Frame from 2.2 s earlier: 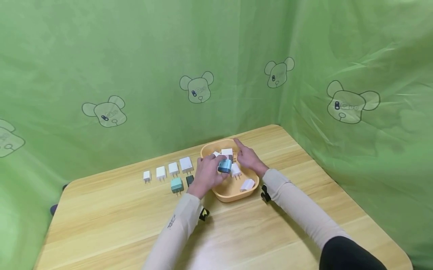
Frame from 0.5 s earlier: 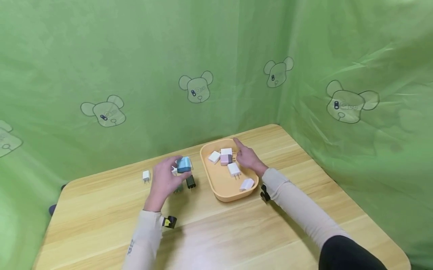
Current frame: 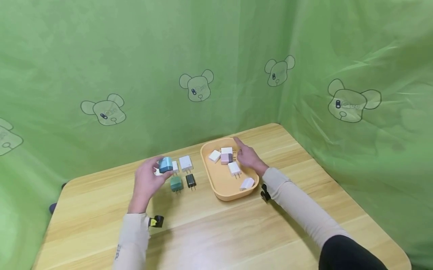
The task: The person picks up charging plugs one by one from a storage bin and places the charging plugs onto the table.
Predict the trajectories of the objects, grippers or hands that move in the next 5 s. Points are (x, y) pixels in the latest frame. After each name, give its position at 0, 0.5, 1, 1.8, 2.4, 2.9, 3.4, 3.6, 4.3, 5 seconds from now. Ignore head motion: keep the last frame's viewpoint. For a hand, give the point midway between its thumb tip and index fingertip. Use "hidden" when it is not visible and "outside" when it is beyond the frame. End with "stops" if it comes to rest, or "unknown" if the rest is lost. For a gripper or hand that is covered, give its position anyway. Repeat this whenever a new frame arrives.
blue charging plug: (166, 164) (156, 175) (160, 184) (161, 186) stops
left hand: (180, 165) (169, 175) (175, 183) (176, 185) (187, 170) (207, 162) (224, 158) (230, 157) (235, 158) (241, 157)

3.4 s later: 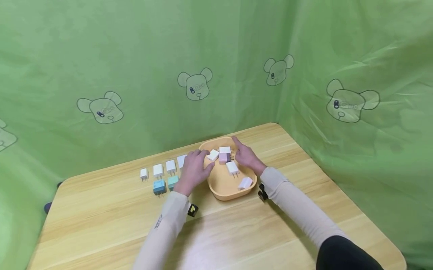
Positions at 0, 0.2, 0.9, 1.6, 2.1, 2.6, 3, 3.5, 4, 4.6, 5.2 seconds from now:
purple charging plug: (225, 157) (225, 157) (225, 157) hidden hidden hidden hidden (223, 165) (221, 163) (214, 161) (188, 164)
left hand: (223, 157) (228, 156) (234, 157) (239, 156) (239, 159) (238, 164) (234, 169) (233, 169) (231, 162) (225, 160) (199, 163)

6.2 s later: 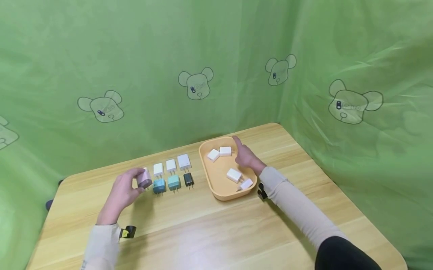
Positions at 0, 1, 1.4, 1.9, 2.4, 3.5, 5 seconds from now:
purple charging plug: (143, 179) (141, 188) stops
left hand: (155, 179) (153, 189) (155, 190) (154, 190) (156, 181) (207, 160) (250, 180)

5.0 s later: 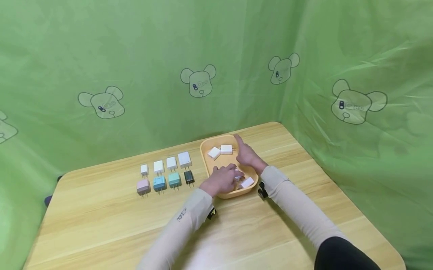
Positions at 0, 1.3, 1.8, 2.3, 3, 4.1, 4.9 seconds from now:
white charging plug: (237, 176) (236, 178) (235, 178) (234, 174) (231, 170) (217, 170) (193, 174)
left hand: (251, 179) (249, 180) (244, 178) (242, 174) (240, 170) (230, 170) (204, 175)

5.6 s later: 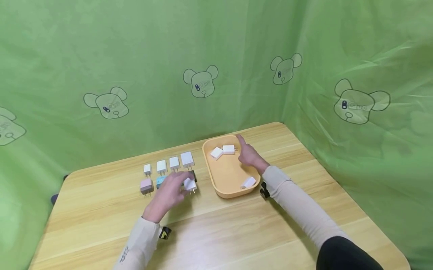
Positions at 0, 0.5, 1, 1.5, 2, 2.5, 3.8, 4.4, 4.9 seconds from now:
white charging plug: (190, 184) (193, 191) (196, 193) (196, 194) (197, 195) (196, 195) (194, 191) stops
left hand: (202, 184) (205, 190) (207, 194) (208, 195) (210, 196) (208, 195) (239, 182) (251, 183) (255, 184)

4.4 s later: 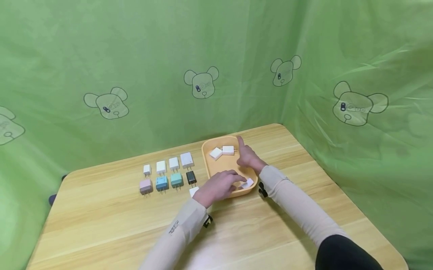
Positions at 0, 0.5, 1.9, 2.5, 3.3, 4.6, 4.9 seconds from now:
white charging plug: (248, 183) (249, 182) (241, 182) (240, 181) (238, 178) (237, 171) (236, 170)
left hand: (251, 184) (255, 185) (253, 184) (251, 182) (249, 180) (249, 170) (248, 169)

